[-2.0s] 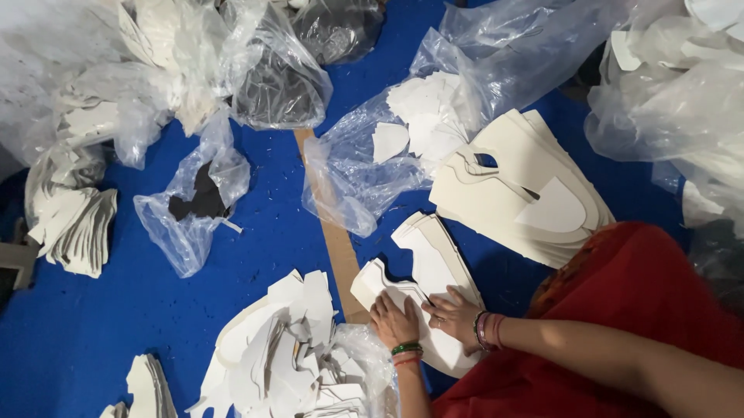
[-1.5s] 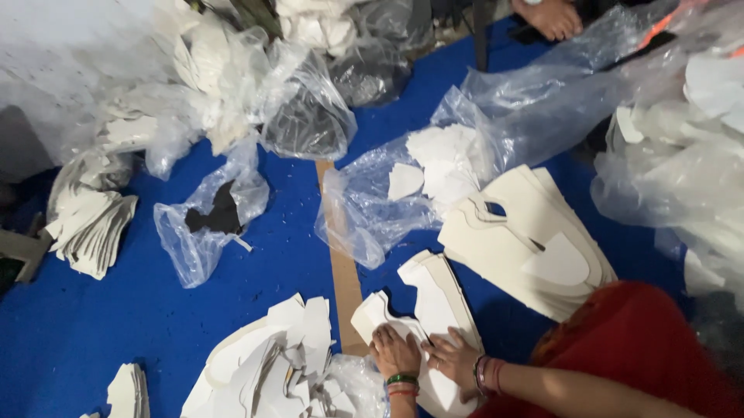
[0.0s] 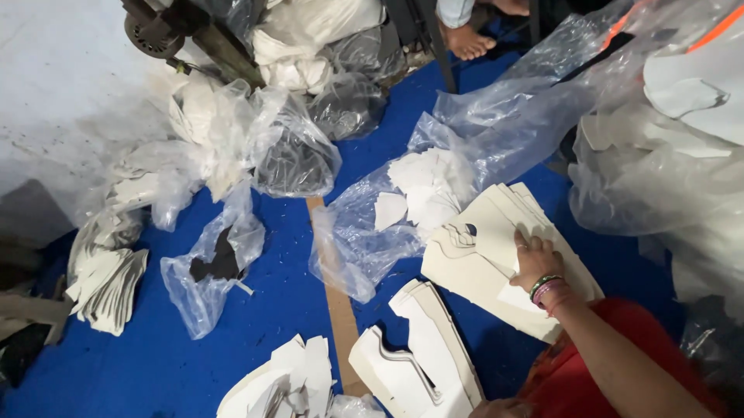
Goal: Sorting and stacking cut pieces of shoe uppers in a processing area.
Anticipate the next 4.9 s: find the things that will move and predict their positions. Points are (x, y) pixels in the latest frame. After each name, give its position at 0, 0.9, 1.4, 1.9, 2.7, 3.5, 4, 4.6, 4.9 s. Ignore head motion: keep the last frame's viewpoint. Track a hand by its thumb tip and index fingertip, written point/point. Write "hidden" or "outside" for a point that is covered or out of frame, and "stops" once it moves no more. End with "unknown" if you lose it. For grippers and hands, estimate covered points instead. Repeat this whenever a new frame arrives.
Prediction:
cream U-shaped shoe upper: (502, 250) (473, 249) (455, 264) (434, 315) (441, 344) (446, 342) stops
white half-round toe piece: (521, 293) (481, 285) (472, 294) (445, 352) (449, 394) (458, 390) (463, 387) stops
right hand: (511, 282)/(519, 232) (494, 261)/(486, 249) (484, 260)/(474, 255) (454, 308)/(441, 296) (472, 363)/(461, 341) unknown

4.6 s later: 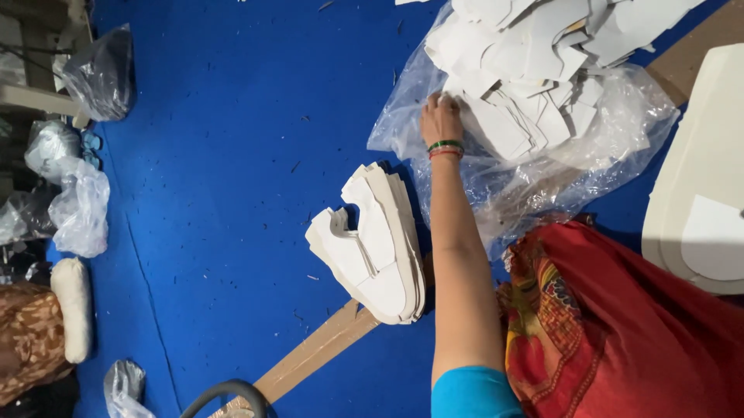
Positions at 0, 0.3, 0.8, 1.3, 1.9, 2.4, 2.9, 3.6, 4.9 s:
white notched side piece: hidden (489, 132) (505, 140) outside outside outside outside stops
left hand: (449, 105)/(444, 101) (446, 113)/(441, 103) (504, 161)/(499, 159) outside (730, 198)/(722, 195) (712, 277)/outside (713, 279)/outside (712, 279)/outside outside
right hand: (423, 121)/(427, 115) (428, 124)/(431, 115) (472, 165)/(474, 158) outside outside outside outside outside outside

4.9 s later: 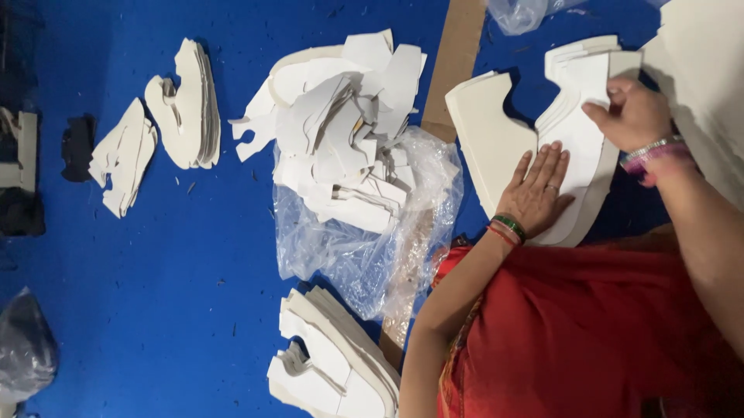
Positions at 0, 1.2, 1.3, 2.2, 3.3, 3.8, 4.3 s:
white notched side piece: (575, 128) (577, 126) (578, 123) (593, 120) (579, 124) (585, 113) (581, 124)
left hand: (572, 199)/(564, 152) (571, 203)/(564, 154) (571, 204)/(564, 155) (556, 213)/(577, 192) (530, 182)/(534, 165) (545, 174)/(558, 143) (578, 202)/(570, 153)
right hand: (585, 112)/(602, 100) (586, 106)/(593, 88) (588, 124)/(597, 107) (589, 140)/(605, 114) (579, 143)/(602, 128) (579, 143)/(600, 127) (591, 79)/(593, 55)

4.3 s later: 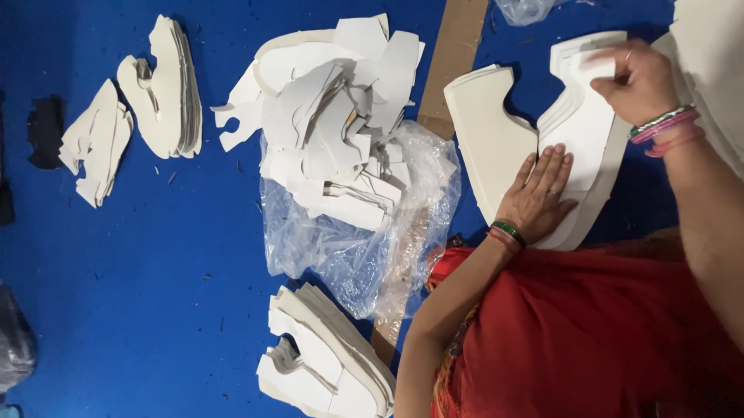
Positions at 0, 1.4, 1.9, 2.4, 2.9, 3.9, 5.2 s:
white notched side piece: (581, 125) (570, 130) (557, 157) stops
white notched side piece: hidden hidden hidden hidden (361, 199) (529, 176) (320, 225)
white notched side piece: hidden hidden hidden hidden (343, 215) (530, 175) (618, 83)
left hand: (574, 204)/(569, 155) (568, 203)/(565, 154) (571, 198)/(560, 152) (345, 201)/(329, 193) (290, 212)/(275, 209) (480, 227)/(486, 204) (488, 183)/(458, 135)
right hand: (592, 79)/(595, 55) (603, 58)/(622, 27) (568, 124)/(599, 80) unknown

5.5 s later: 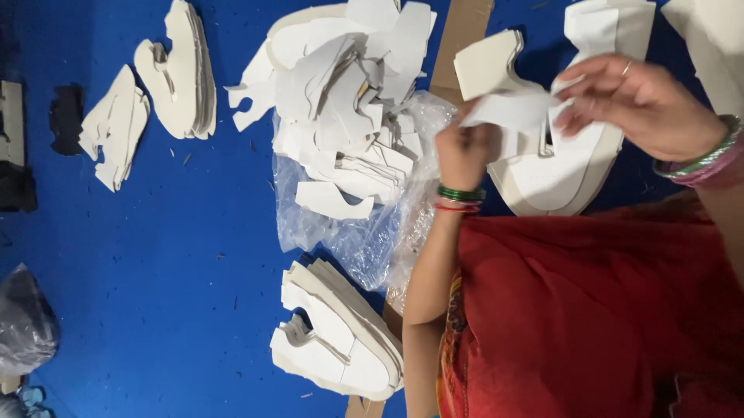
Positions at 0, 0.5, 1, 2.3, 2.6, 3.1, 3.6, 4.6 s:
white notched side piece: (514, 116) (506, 96) (515, 95) stops
left hand: (492, 123)/(492, 100) (511, 129)/(502, 126) (527, 126)/(516, 110) (526, 129)/(515, 115) (526, 131)/(513, 120) (523, 108)/(511, 104) (521, 103)/(509, 100) (520, 103)/(507, 101)
right hand: (577, 122)/(558, 102) (554, 191)/(551, 172) (552, 191)/(549, 172) (551, 191)/(548, 165) (552, 193)/(539, 159) stops

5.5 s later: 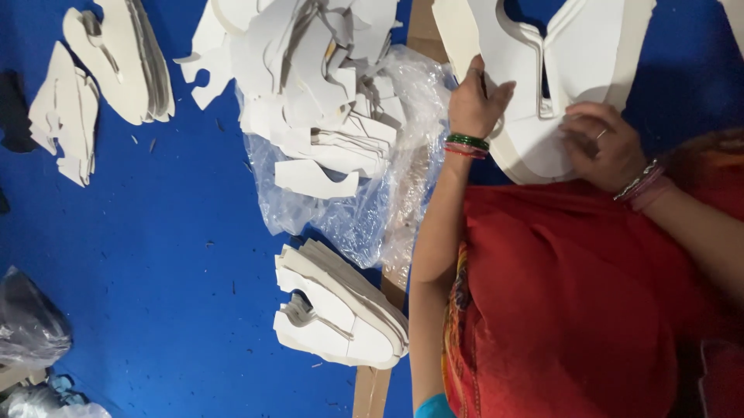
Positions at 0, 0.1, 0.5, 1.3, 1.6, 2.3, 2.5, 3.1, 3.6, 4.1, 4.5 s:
white half-round toe piece: (544, 147) (544, 147) (544, 147) (544, 147) (544, 147) (591, 129) (590, 130) (579, 126) (576, 117) (523, 103) (521, 77)
white notched side piece: (507, 56) (506, 57) (510, 51) (403, 72) stops
left hand: (514, 86)/(484, 60) (514, 83)/(486, 57) (515, 76)/(490, 53) (384, 95)/(354, 90) (518, 122)/(512, 101) (548, 145)/(551, 123) (560, 135)/(549, 111) (552, 127)/(544, 116) (549, 119)/(551, 112) (492, 118)/(493, 109) (506, 103)/(502, 112)
right hand: (567, 141)/(567, 126) (580, 132)/(580, 126) (568, 151)/(565, 132) (583, 128)/(590, 110) (572, 149)/(573, 102) (571, 150)/(571, 107) (570, 149)/(570, 107) (573, 151)/(586, 93) (569, 156)/(569, 94) (571, 137)/(582, 105) (571, 131)/(580, 100)

